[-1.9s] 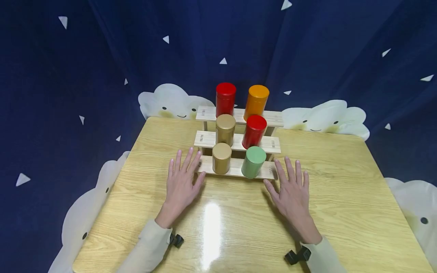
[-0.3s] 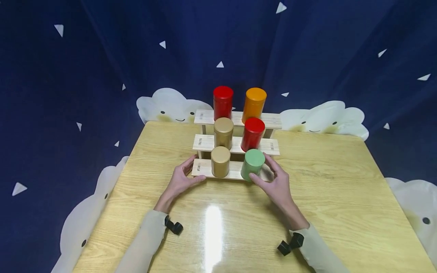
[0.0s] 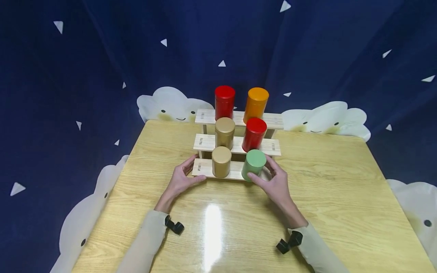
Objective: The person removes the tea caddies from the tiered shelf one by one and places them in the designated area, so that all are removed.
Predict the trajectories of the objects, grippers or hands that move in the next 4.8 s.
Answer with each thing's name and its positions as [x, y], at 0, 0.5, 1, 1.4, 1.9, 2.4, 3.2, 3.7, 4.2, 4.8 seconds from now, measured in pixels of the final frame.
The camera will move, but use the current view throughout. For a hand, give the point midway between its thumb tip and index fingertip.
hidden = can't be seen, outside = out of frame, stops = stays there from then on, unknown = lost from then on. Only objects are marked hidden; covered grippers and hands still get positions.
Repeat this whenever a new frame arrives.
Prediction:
green tea caddy: [254, 165] [254, 165] [254, 165] [254, 165] [255, 165] [256, 166] [262, 165] [268, 163] [277, 163] [293, 159]
right hand: [256, 164] [255, 165] [254, 166] [254, 165] [255, 166] [256, 166] [261, 164] [268, 163] [278, 164] [294, 159]

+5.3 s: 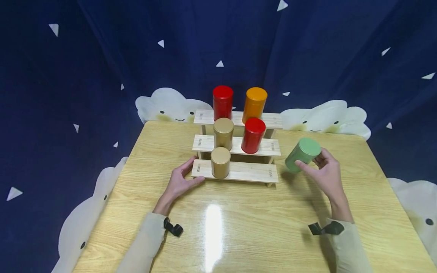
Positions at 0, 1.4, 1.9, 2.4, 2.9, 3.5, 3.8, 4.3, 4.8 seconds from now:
green tea caddy: [303, 155] [303, 144] [299, 140] stops
right hand: [303, 154] [304, 142] [300, 139] [300, 139] [300, 140] [300, 139] [301, 139] [302, 141] [306, 145]

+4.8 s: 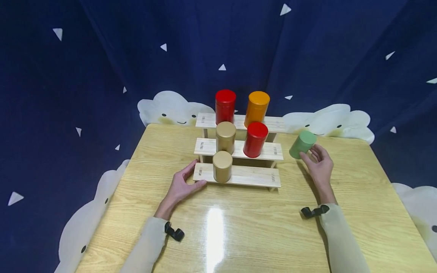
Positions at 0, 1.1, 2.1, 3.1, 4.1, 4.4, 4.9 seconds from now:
right hand: [309, 149] [308, 158] [295, 162] [272, 170] [245, 169] [239, 169] [233, 170]

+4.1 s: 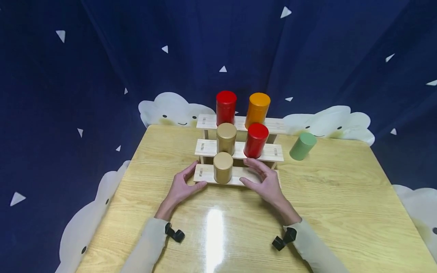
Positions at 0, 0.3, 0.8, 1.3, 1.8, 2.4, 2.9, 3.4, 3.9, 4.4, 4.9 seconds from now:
gold tea caddy: [223, 168] [223, 168] [223, 168] [223, 168] [223, 167] [223, 168] [223, 168] [223, 169] [225, 170] [228, 171] [233, 173]
right hand: [246, 170] [239, 170] [233, 171] [228, 170] [226, 170] [225, 170] [222, 170] [222, 170] [225, 171] [227, 171] [232, 173]

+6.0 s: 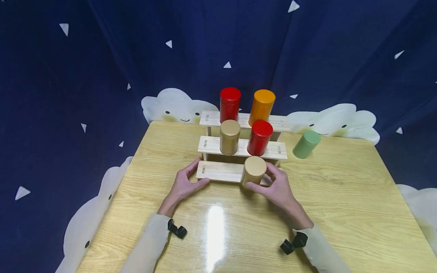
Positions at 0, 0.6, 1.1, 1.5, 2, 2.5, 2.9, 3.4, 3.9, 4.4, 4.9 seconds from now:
gold tea caddy: [253, 173] [261, 170] [274, 164] [280, 162] [289, 159] [299, 156] [307, 153] [313, 151] [318, 150] [324, 149] [326, 150]
right hand: [252, 174] [261, 171] [273, 166] [280, 163] [288, 160] [298, 156] [306, 154] [312, 151] [317, 150] [322, 150] [325, 150]

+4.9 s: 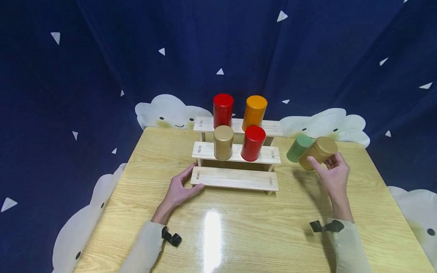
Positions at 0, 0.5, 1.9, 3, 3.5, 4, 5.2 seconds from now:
right hand: [317, 154] [322, 153] [320, 155] [321, 151] [321, 151] [321, 151] [331, 156]

